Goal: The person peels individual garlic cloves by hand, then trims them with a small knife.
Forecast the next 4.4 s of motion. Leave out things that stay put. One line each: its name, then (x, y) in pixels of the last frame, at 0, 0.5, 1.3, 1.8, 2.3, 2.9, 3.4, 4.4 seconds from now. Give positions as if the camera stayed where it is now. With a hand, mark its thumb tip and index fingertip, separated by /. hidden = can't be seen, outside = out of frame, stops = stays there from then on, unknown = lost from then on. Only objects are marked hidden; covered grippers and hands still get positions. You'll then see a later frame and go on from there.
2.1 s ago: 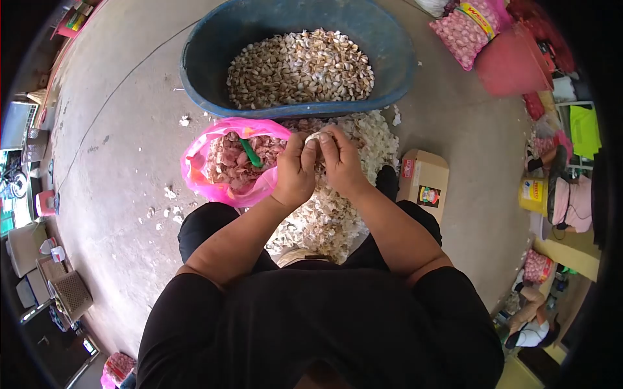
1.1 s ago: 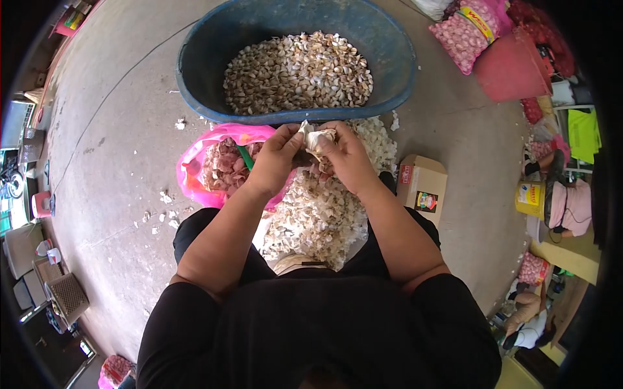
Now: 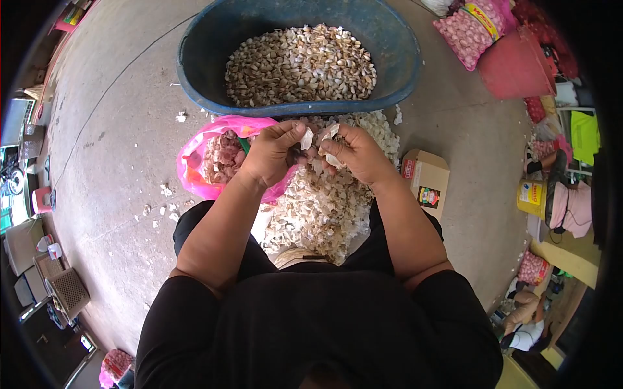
white garlic bulb: (331, 148) (331, 148) (327, 147) (338, 164) (338, 138) (330, 147) (329, 145) (305, 139)
left hand: (302, 125)/(310, 130) (318, 147)/(315, 141) (323, 147)/(319, 139) (294, 94)/(289, 91) (331, 147)/(331, 133) (322, 131)/(330, 139) (320, 122)/(332, 131) (316, 130)/(316, 136)
right hand: (322, 143)/(318, 145) (329, 131)/(329, 143) (329, 146)/(342, 151) (327, 151)/(330, 158) (342, 143)/(340, 133) (331, 146)/(336, 147) (339, 139)/(338, 135) (359, 113)/(350, 115)

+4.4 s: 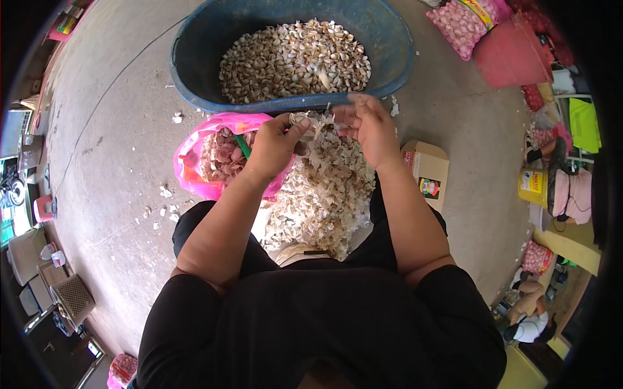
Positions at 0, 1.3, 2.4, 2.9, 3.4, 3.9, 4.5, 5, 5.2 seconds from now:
white garlic bulb: (298, 131) (327, 146) (328, 129) (325, 130) (326, 133) (326, 135) (330, 137) (323, 135) (322, 137)
left hand: (308, 121)/(309, 127) (306, 120)/(315, 134) (324, 128)/(330, 121) (321, 130)/(320, 124) (330, 151)/(325, 138) (326, 140)/(325, 134) (329, 144)/(326, 137) (324, 133)/(325, 129) (322, 130)/(323, 130)
right hand: (351, 102)/(343, 105) (335, 130)/(330, 148) (337, 127)/(336, 127) (334, 127)/(329, 131) (328, 135)/(328, 135) (344, 121)/(342, 120) (336, 144)/(338, 137) (325, 145)/(331, 136) (319, 152)/(332, 146)

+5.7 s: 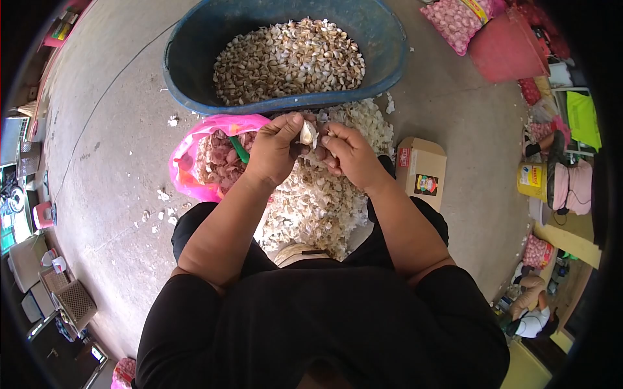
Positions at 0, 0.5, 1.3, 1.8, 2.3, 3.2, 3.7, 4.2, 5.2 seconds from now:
small green knife: (239, 149) (239, 149) (239, 149) (239, 149) (239, 149) (231, 149) (287, 171) (304, 219) (318, 184)
whole white garlic bulb: hidden hidden hidden hidden hidden hidden (228, 175) (254, 169) (233, 153)
left hand: (298, 116)/(312, 120) (317, 132)/(322, 137) (248, 3)/(231, 16) (359, 162)/(366, 151) (234, 155)/(226, 155) (218, 162)/(209, 153) (202, 155)/(227, 159) (236, 154)/(250, 152) (205, 140)/(234, 141)
right hand: (323, 141)/(318, 146) (319, 148)/(332, 144) (377, 105)/(345, 115) (371, 119)/(346, 135) (301, 147)/(298, 153) (243, 151)/(236, 145) (297, 211)/(291, 183) (313, 262)/(300, 236) (311, 219)/(303, 203)

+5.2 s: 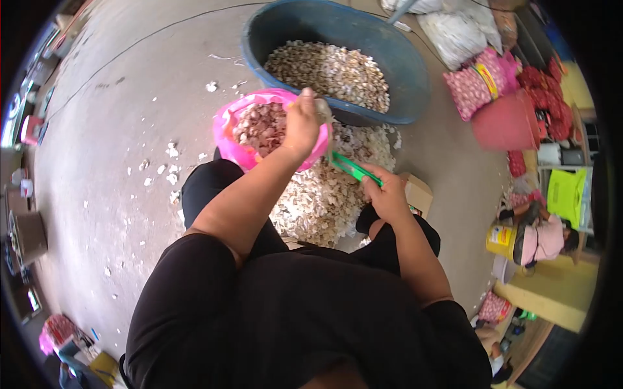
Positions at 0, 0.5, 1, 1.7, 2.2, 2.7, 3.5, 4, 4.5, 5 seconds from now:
small green knife: (353, 169) (274, 126) stops
whole white garlic bulb: (320, 112) (330, 101) (344, 133) (362, 140) (367, 130) (365, 134) (359, 128) (356, 139) (336, 127) (345, 119)
left hand: (308, 92)/(322, 106) (335, 104)/(323, 104) (346, 107)/(356, 129) (359, 119)/(369, 142) (356, 111)/(367, 128) (371, 132)/(366, 137) (363, 121)/(364, 129) (360, 134)/(356, 134) (336, 112)/(340, 119) (346, 100)/(349, 116)
right hand: (363, 180)/(358, 168) (342, 115)/(327, 123) (389, 132)/(392, 154) (360, 136)/(366, 133) (384, 123)/(375, 125) (369, 141)/(375, 137) (380, 127)/(375, 132) (365, 130)/(357, 139) (392, 99)/(373, 98) (348, 118)/(352, 114)

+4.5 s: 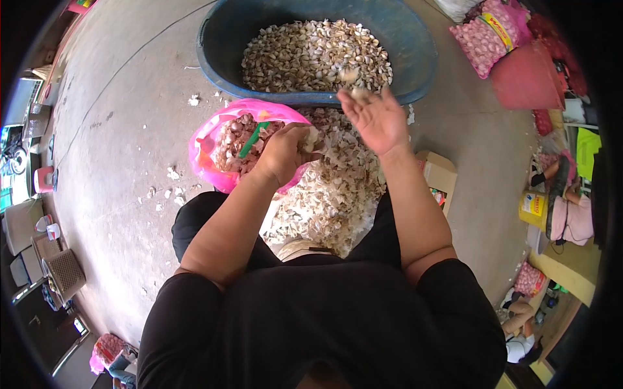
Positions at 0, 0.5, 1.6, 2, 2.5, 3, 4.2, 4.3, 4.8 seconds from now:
whole white garlic bulb: (309, 140) (313, 133) (342, 134) (348, 136) (355, 137) (330, 144) (358, 148) (356, 148) (348, 136)
left hand: (304, 122)/(313, 127) (304, 110)/(319, 127) (346, 128)/(349, 129) (343, 132)/(347, 126) (352, 134)/(355, 135) (331, 129)/(336, 137) (361, 157)/(358, 140) (360, 159)/(354, 141) (347, 152)/(345, 125)
right hand: (378, 85)/(353, 87) (317, 130)/(322, 123) (346, 145)/(345, 143) (354, 146)/(356, 141) (352, 147)/(355, 152) (365, 144)/(376, 148) (368, 144)/(373, 143) (366, 141)/(368, 145) (359, 128)/(360, 129)

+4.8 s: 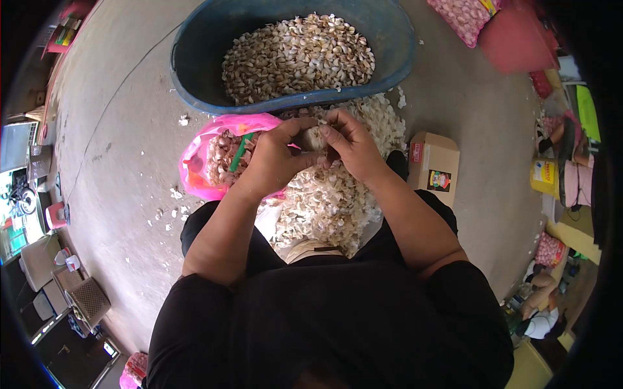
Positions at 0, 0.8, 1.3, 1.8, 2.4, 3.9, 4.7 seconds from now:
whole white garlic bulb: (313, 139) (334, 154) (324, 138) (310, 150) (307, 152) (314, 138) (346, 154)
left hand: (316, 156)/(310, 128) (329, 167)/(329, 138) (315, 145)/(319, 126) (310, 132)/(321, 122) (293, 125)/(306, 131) (305, 121)/(316, 126) (339, 151)/(337, 157)
right hand: (321, 130)/(324, 130) (323, 160)/(346, 162) (315, 142)/(326, 143) (326, 138)/(330, 144) (310, 164)/(313, 148) (324, 149)/(331, 138) (338, 167)/(349, 156)

